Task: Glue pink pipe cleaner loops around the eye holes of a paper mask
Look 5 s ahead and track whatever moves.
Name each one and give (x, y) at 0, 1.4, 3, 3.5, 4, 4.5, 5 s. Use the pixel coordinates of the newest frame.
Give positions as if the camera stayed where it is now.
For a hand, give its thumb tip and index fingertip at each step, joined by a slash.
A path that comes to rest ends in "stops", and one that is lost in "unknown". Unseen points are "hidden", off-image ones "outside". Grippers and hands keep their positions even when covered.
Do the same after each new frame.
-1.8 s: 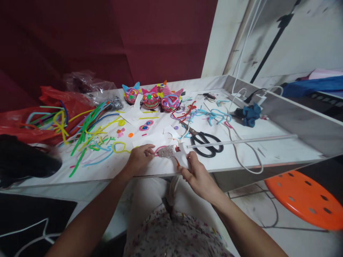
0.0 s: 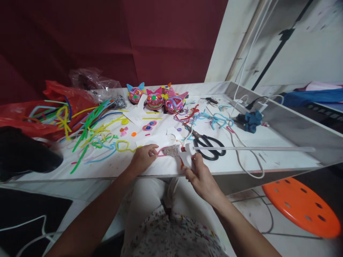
white hot glue gun: (183, 152) (188, 152) (223, 138) (219, 136) (215, 137) stops
left hand: (155, 156)/(159, 149) (154, 156)/(160, 151) (155, 153)/(159, 156) (154, 154)/(159, 156) (155, 154)/(159, 157) stops
right hand: (183, 167)/(190, 164) (187, 167)/(195, 164) (220, 147)/(229, 146) (222, 140)/(223, 141) (174, 157)/(165, 155) (165, 155)/(161, 155) (166, 155)/(161, 156)

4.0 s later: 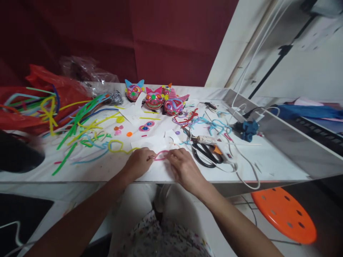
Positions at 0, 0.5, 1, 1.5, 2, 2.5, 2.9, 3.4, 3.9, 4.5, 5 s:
white hot glue gun: (213, 144) (213, 144) (213, 144) (213, 144) (213, 144) (213, 144) (213, 144) (213, 144) (213, 144) (213, 144) (221, 146)
pink pipe cleaner loop: (162, 155) (158, 157) (157, 158) (158, 159) (157, 159) (156, 159) (157, 158) (157, 157) (162, 156) stops
left hand: (151, 157)/(156, 161) (151, 158)/(156, 161) (150, 159)/(154, 162) (151, 163)/(154, 167) (152, 165)/(155, 165) (150, 162)/(154, 165) (151, 159)/(154, 163) (150, 158)/(154, 161) (150, 158)/(154, 161) (152, 159)/(154, 159) (153, 159)/(154, 159)
right hand: (172, 162)/(162, 159) (162, 159)/(157, 158) (163, 159)/(158, 159) (161, 159)/(158, 160) (159, 159)/(158, 159) (160, 159)/(157, 160) (160, 159)/(157, 160) (159, 158)/(158, 161) (170, 155)/(164, 155) (226, 148)/(221, 145) unknown

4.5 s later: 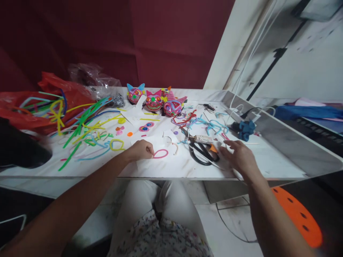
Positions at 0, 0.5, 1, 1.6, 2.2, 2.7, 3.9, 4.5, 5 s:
white hot glue gun: (212, 143) (217, 144) (225, 146) (182, 170) (176, 174) (174, 174) (172, 174) stops

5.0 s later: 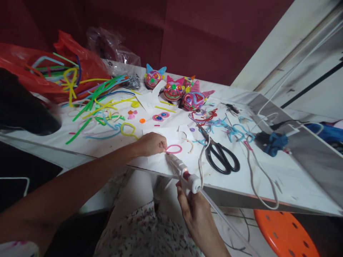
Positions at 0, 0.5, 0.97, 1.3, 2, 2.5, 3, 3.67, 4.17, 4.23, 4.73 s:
white hot glue gun: (184, 176) (186, 176) (190, 178) (191, 179) (191, 179) (191, 179) (190, 178) (186, 177) (185, 175) stops
right hand: (178, 188)/(177, 181) (181, 189)/(179, 177) (183, 192)/(182, 181) (183, 193)/(183, 182) (185, 192)/(182, 183) (184, 193)/(183, 183) (183, 192)/(181, 182) (183, 189)/(178, 182) (179, 187)/(177, 178) stops

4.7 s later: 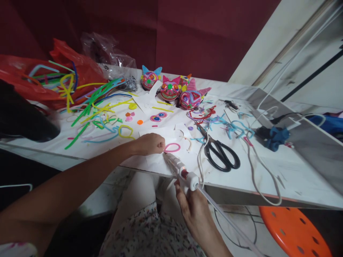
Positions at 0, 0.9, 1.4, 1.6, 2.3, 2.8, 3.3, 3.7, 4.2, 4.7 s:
white hot glue gun: (183, 175) (184, 175) (182, 175) (182, 175) (184, 175) (185, 175) (182, 175) (181, 174) (189, 177) (222, 172)
right hand: (178, 186)/(175, 177) (179, 186)/(176, 179) (177, 187)/(175, 179) (177, 188)/(175, 179) (179, 187)/(176, 177) (179, 187)/(177, 179) (178, 187)/(175, 178) (177, 186)/(174, 175) (181, 190)/(179, 178) (205, 179)/(205, 188)

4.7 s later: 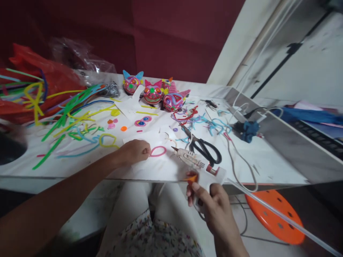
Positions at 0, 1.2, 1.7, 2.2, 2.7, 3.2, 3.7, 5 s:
white hot glue gun: (205, 171) (211, 142) stops
left hand: (144, 154)/(146, 157) (145, 155)/(145, 158) (146, 155)/(146, 159) (146, 155)/(146, 160) (146, 155)/(146, 159) (145, 157)/(146, 163) stops
right hand: (191, 180)/(192, 188) (204, 144)/(200, 146) (160, 159)/(153, 156) (157, 161)/(154, 159) (156, 162)/(154, 160) (156, 162)/(153, 160) (158, 161)/(152, 160) (159, 150)/(153, 150)

